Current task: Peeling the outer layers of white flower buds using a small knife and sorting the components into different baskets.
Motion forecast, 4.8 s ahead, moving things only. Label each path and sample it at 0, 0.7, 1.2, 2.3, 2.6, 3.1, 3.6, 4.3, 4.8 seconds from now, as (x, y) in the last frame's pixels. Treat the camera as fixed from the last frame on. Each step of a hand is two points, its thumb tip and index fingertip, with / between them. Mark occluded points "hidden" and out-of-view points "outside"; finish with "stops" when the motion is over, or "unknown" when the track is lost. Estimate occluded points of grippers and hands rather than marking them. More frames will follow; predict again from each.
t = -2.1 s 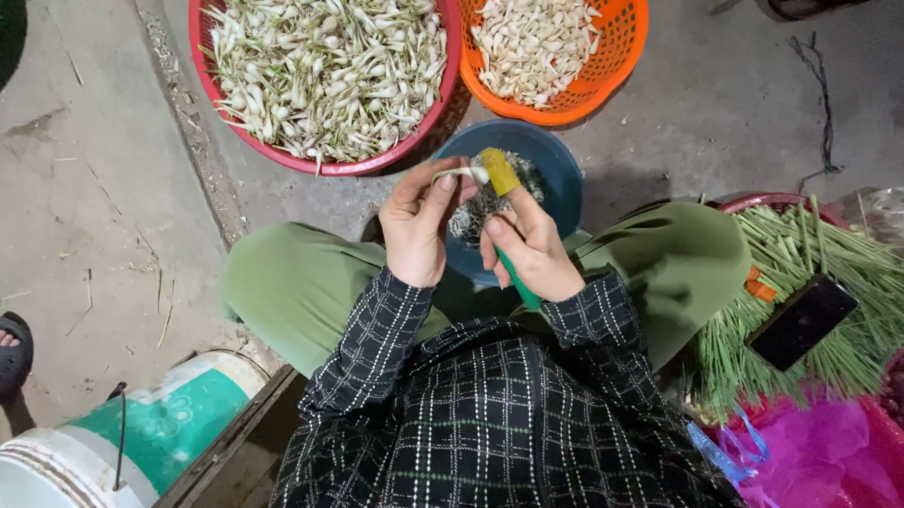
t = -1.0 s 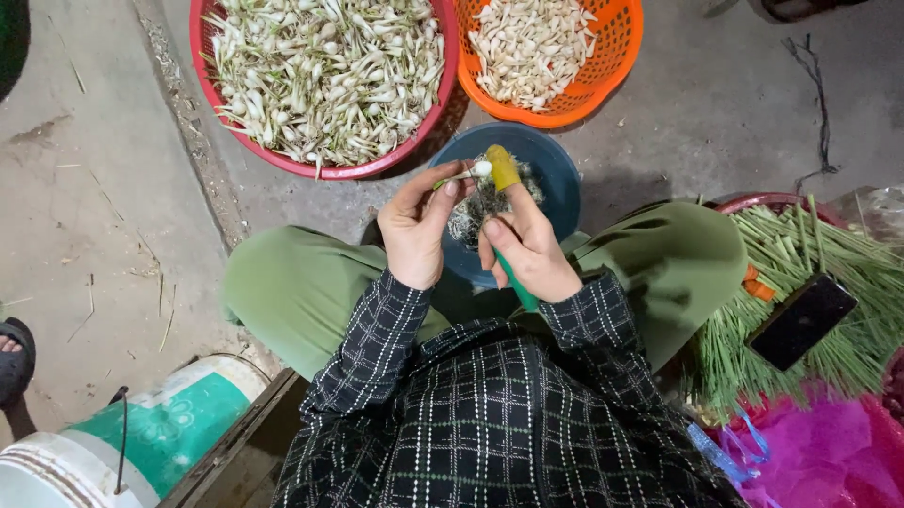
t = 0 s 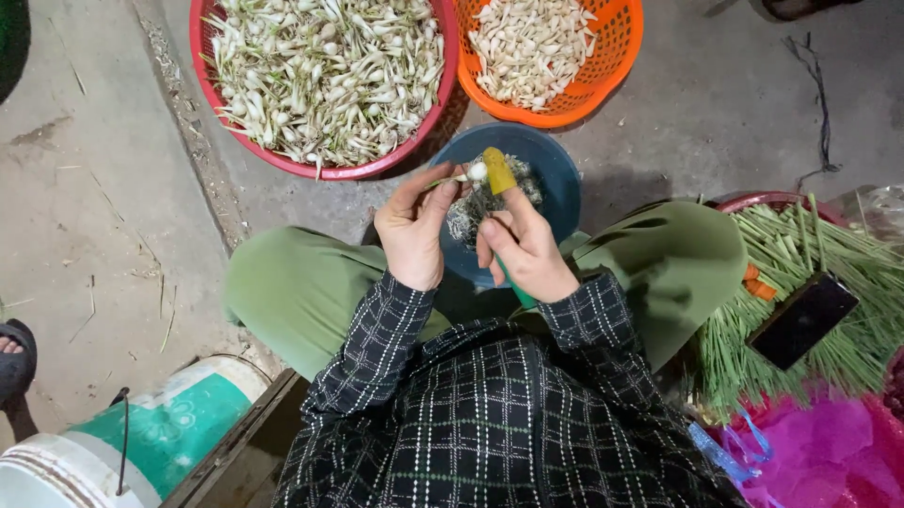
small green-handled knife: (490, 236) (498, 235) (514, 226) (526, 237) (522, 245) (507, 249) (507, 245) (517, 242) (515, 242)
white bud with stem: hidden hidden hidden hidden (464, 159) (471, 201) (475, 201) stops
left hand: (454, 183)/(446, 164) (448, 178)/(445, 161) (483, 181)/(486, 183) (367, 62)/(362, 43) (465, 170)/(457, 143) (475, 212)/(469, 185) (479, 211)/(475, 188) (475, 201)/(476, 173) (475, 206)/(477, 183)
right hand: (487, 222)/(484, 174) (492, 213)/(477, 186) (504, 214)/(503, 176) (518, 204)/(517, 155) (515, 225)/(506, 173) (502, 238)/(482, 193) (502, 237)/(489, 194) (510, 225)/(496, 185) (508, 229)/(490, 191)

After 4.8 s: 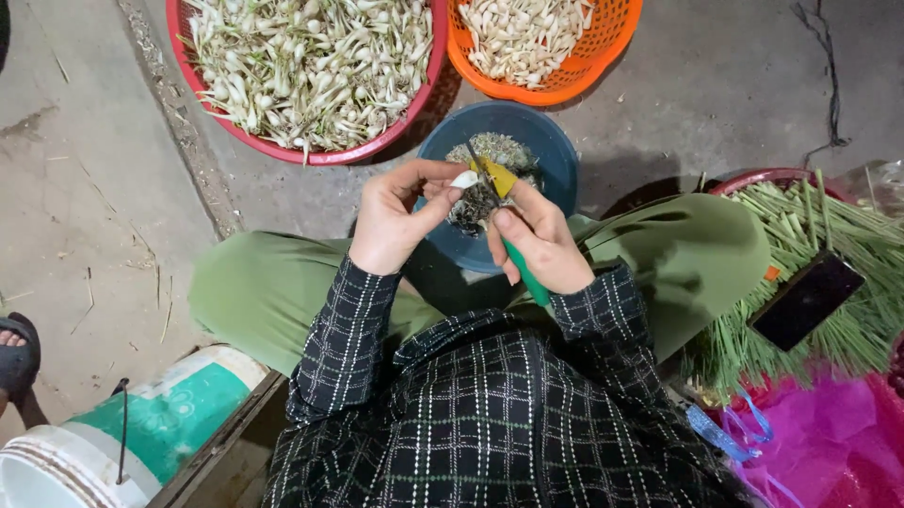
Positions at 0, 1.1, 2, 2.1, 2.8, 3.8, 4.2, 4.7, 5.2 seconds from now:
small green-handled knife: (504, 226) (500, 234) (527, 226) (538, 209) (508, 210) (489, 242) (469, 234) (529, 216) (500, 251)
white bud with stem: hidden hidden hidden hidden hidden (457, 172) (433, 169) (414, 183) (452, 214)
left hand: (461, 189)/(462, 165) (456, 170)/(449, 158) (487, 178)/(498, 171) (510, 140)/(526, 129) (293, 59)/(295, 57) (452, 185)/(456, 157) (418, 162)/(420, 126) (418, 184)/(441, 175) (478, 213)/(477, 203)
right hand: (496, 212)/(478, 173) (492, 216)/(481, 172) (516, 192)/(522, 149) (542, 176)/(548, 139) (504, 200)/(505, 161) (480, 228)/(465, 192) (474, 241)/(463, 217) (532, 212)/(512, 177) (493, 233)/(468, 191)

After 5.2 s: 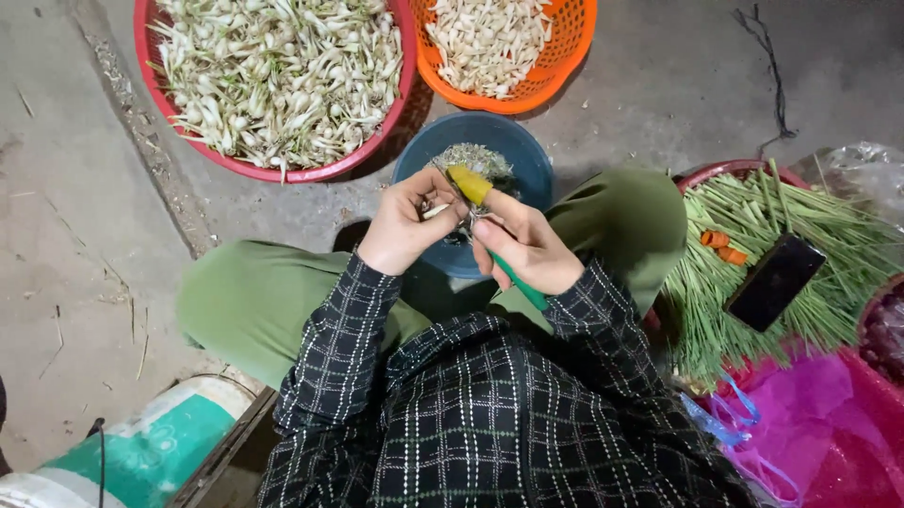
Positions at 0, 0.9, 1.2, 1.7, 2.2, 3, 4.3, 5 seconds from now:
small green-handled knife: (487, 240) (488, 221) (492, 215) (489, 217) (504, 208) (483, 230) (493, 230) (479, 225)
white bud with stem: (438, 209) (456, 174) (460, 176) (457, 176) (459, 171) (467, 173) (475, 167) (472, 167)
left hand: (463, 207)/(461, 197) (445, 180)/(437, 177) (447, 183)/(438, 181) (448, 182)/(437, 183) (447, 178)/(444, 173) stops
right hand: (479, 223)/(452, 184) (491, 215)/(470, 165) (493, 215)/(477, 165) (489, 217)/(473, 171) (500, 210)/(495, 160) (482, 223)/(474, 169) (493, 217)/(489, 165) (485, 228)/(484, 176)

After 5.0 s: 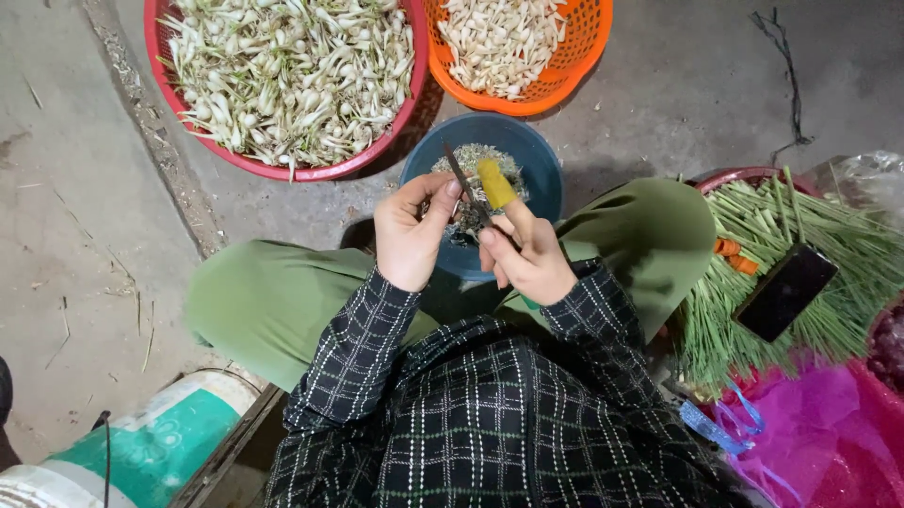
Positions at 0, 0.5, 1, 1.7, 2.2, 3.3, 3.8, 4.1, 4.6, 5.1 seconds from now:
small green-handled knife: (487, 230) (512, 235) (507, 231) (497, 239) (496, 235) (576, 221) (536, 250) (501, 262) (510, 247) (507, 243)
white bud with stem: hidden hidden hidden hidden hidden hidden (514, 188) (473, 207) (472, 200) (479, 205)
left hand: (452, 179)/(462, 178) (454, 179)/(462, 171) (456, 180)/(466, 171) (459, 183)/(458, 164) (472, 184)/(470, 169) (510, 59)/(526, 30) (508, 202)/(514, 92) (474, 223)/(442, 119) (469, 209)/(472, 185) (468, 211)/(469, 195)
right hand: (494, 233)/(494, 181) (506, 222)/(515, 161) (507, 222)/(501, 172) (500, 227)/(493, 173) (499, 225)/(486, 181) (587, 187)/(588, 141) (534, 225)/(536, 172) (497, 241)/(478, 203) (514, 248)/(514, 201) (511, 248)/(496, 196)

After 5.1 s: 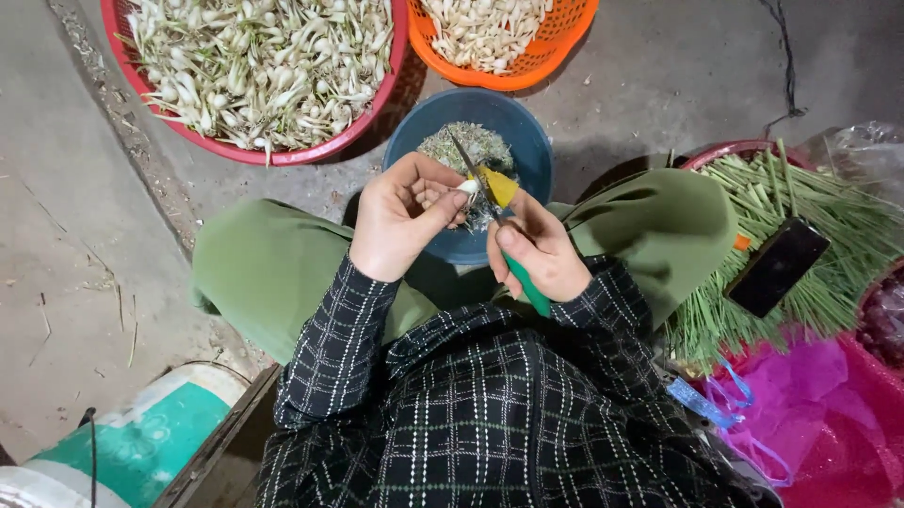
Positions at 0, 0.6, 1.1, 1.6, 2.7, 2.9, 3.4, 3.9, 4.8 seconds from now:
small green-handled knife: (499, 227) (498, 230) (488, 235) (514, 211) (504, 228) (504, 225) (505, 227) (489, 228) (526, 220)
white bud with stem: (468, 188) (468, 190) (470, 184) (480, 180) (472, 179) (474, 178) (478, 183) (491, 162) (482, 166)
left hand: (457, 194)/(458, 177) (464, 200)/(463, 187) (452, 181)/(458, 181) (465, 183)/(468, 173) (464, 183)/(459, 171) (467, 185)/(461, 174) (471, 191)/(469, 179) (454, 175)/(482, 157) (444, 167)/(469, 156)
right hand: (503, 232)/(485, 178) (503, 229)/(488, 179) (492, 238)/(488, 177) (516, 211)/(504, 164) (505, 228)/(500, 171) (507, 227)/(497, 172) (507, 220)/(500, 175) (487, 231)/(503, 162) (521, 209)/(526, 157)

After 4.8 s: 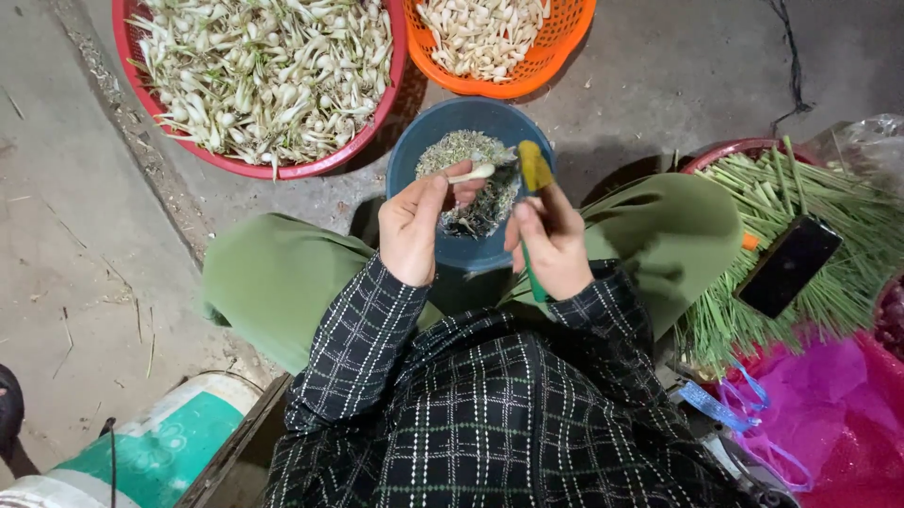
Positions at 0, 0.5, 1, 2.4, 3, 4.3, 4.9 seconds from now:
small green-handled knife: (524, 223) (494, 221) (521, 221) (501, 240) (492, 224) (488, 224) (495, 237)
white bud with stem: (477, 172) (476, 180) (471, 173) (485, 177) (480, 177) (455, 188) (471, 179)
left hand: (440, 175)/(465, 162) (442, 176)/(466, 182) (438, 175)/(458, 168) (460, 185)/(461, 164) (460, 183)/(456, 166) (463, 190)/(456, 180) (448, 178)/(447, 168)
right hand: (519, 212)/(522, 162) (497, 230)/(500, 177) (517, 213)/(505, 194) (499, 220)/(495, 174) (491, 229)/(494, 177) (491, 227)/(482, 181) (493, 225)/(485, 178)

